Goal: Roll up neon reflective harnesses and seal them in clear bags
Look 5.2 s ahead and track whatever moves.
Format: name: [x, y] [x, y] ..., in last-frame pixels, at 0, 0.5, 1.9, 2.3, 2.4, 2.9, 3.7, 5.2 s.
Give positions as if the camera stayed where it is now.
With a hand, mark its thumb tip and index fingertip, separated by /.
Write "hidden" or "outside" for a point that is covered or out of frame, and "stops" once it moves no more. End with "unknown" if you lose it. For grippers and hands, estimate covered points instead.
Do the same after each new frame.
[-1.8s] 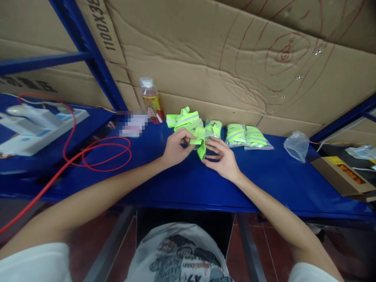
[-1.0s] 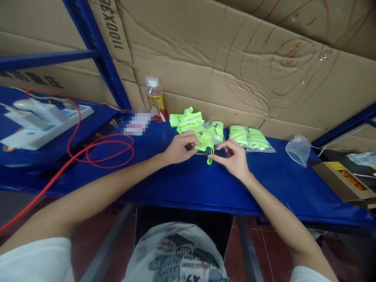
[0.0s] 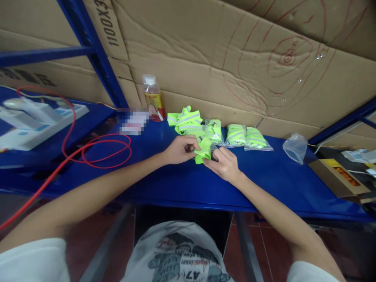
rolled neon reflective harness: [201, 146] [199, 144] [196, 140] [199, 145] [199, 145] [198, 145] [198, 144] [194, 173]
clear zip bag for rolled harness: [200, 142] [199, 141] [196, 144] [199, 147] [199, 147] [198, 147] [198, 146] [195, 174]
left hand: [199, 154]/[198, 154] [203, 162]/[205, 151] [197, 158]/[201, 157] [192, 162]/[192, 164] [189, 161]/[191, 166] [187, 159]/[190, 165] [199, 167]/[197, 159] [197, 147]/[192, 148]
right hand: [204, 159]/[206, 161] [205, 162]/[206, 163] [209, 164]/[203, 158] [205, 169]/[200, 166] [205, 169]/[202, 165] [208, 164]/[208, 164] [209, 162]/[205, 164] [210, 153]/[211, 154]

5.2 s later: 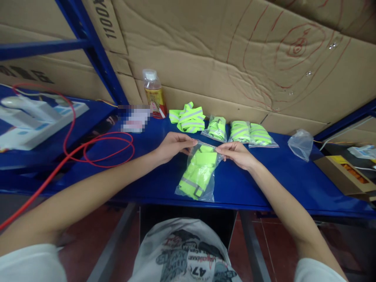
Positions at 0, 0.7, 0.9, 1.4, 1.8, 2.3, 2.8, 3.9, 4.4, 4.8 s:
rolled neon reflective harness: [199, 172] [200, 183] [201, 187] [201, 191] [214, 152] [233, 126] [237, 126] stops
clear zip bag for rolled harness: [199, 172] [200, 184] [202, 188] [203, 193] [218, 152] [233, 127] [238, 126] stops
neon reflective harness with black buckle: [188, 118] [188, 118] [188, 118] [188, 118] [188, 118] [188, 118] [188, 118] [188, 117] [187, 124] [202, 146]
crumpled empty clear bag: [301, 145] [301, 145] [301, 145] [301, 145] [301, 145] [301, 145] [301, 145] [252, 118] stops
left hand: [200, 145]/[195, 146] [209, 154]/[204, 157] [209, 160]/[205, 161] [206, 161]/[201, 163] [195, 128]/[202, 132] [200, 142]/[199, 135] [199, 146]/[199, 139] [190, 125]/[191, 119] [179, 103]/[176, 101] [195, 136]/[200, 123]
right hand: [215, 151]/[214, 151] [207, 156]/[207, 158] [207, 158]/[207, 159] [205, 160]/[206, 165] [229, 136]/[223, 138] [234, 139]/[232, 137] [249, 129]/[251, 125] [257, 133]/[255, 125] [224, 152]/[219, 121] [243, 126]/[211, 127]

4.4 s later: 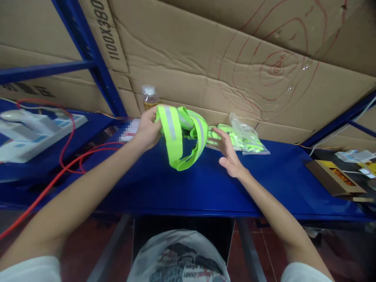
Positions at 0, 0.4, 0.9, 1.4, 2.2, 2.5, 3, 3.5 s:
neon reflective harness with black buckle: [182, 135] [196, 154] [198, 156] [195, 158] [196, 152] [194, 158] [193, 146] [188, 146]
left hand: [175, 116]/[172, 114] [191, 145]/[194, 134] [187, 129]/[191, 124] [197, 152]/[199, 137] [193, 151]/[195, 132] [188, 157]/[199, 149] [187, 130]/[183, 121] [184, 132]/[176, 124]
right hand: [216, 159]/[212, 131] [233, 135]/[205, 137] [205, 157]/[208, 154] [217, 150]/[220, 147] [210, 162]/[207, 165] [212, 162]/[209, 166] [211, 160]/[220, 150] [206, 164]/[209, 135]

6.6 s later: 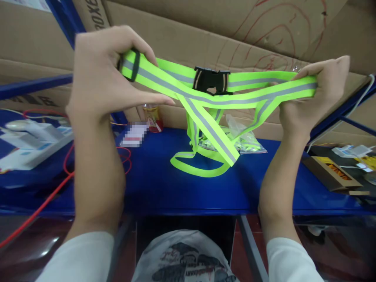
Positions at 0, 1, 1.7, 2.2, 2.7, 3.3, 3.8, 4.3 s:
neon reflective harness with black buckle: [211, 106] [200, 104] [193, 118] [194, 116] [223, 117] [231, 132] [215, 133] [210, 133]
right hand: [277, 80]/[296, 88] [291, 97]/[293, 101] [252, 133]/[242, 115] [254, 120]/[249, 119] [313, 68]/[277, 75] [262, 74]/[266, 72] [278, 72]/[264, 71] [279, 85]/[273, 84]

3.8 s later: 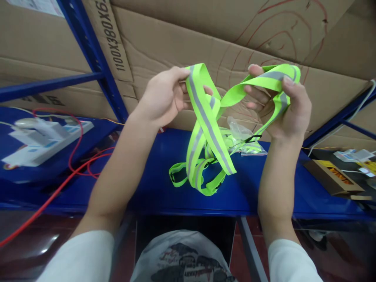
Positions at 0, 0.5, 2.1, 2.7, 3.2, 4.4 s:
neon reflective harness with black buckle: [217, 133] [212, 133] [219, 143] [195, 133] [205, 133] [203, 108]
left hand: [192, 69]/[203, 81] [190, 60]/[192, 80] [172, 86]/[158, 103] [151, 79]/[134, 86] [176, 99]/[162, 99] [168, 88]/[150, 71]
right hand: [279, 76]/[266, 75] [280, 88]/[274, 87] [320, 101]/[315, 111] [253, 117]/[280, 129] unknown

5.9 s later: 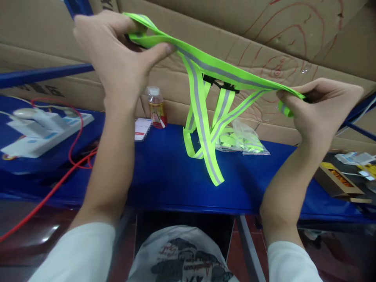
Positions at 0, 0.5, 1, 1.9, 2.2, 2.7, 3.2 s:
neon reflective harness with black buckle: [211, 98] [208, 64] [210, 134] [196, 159] [193, 168] [193, 170] [196, 167]
right hand: [280, 93]/[283, 92] [269, 53]/[273, 51] [265, 142]/[267, 142] [235, 161]/[239, 159] [231, 170]/[225, 164] [204, 172]/[205, 158] [212, 169]/[203, 154]

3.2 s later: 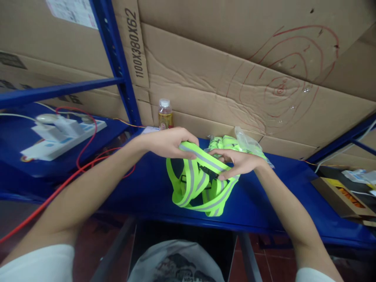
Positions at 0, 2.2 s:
neon reflective harness with black buckle: [201, 178] [198, 158]
left hand: [197, 159]/[193, 158] [205, 148]/[208, 142]
right hand: [218, 181]/[209, 165] [205, 180]/[197, 179]

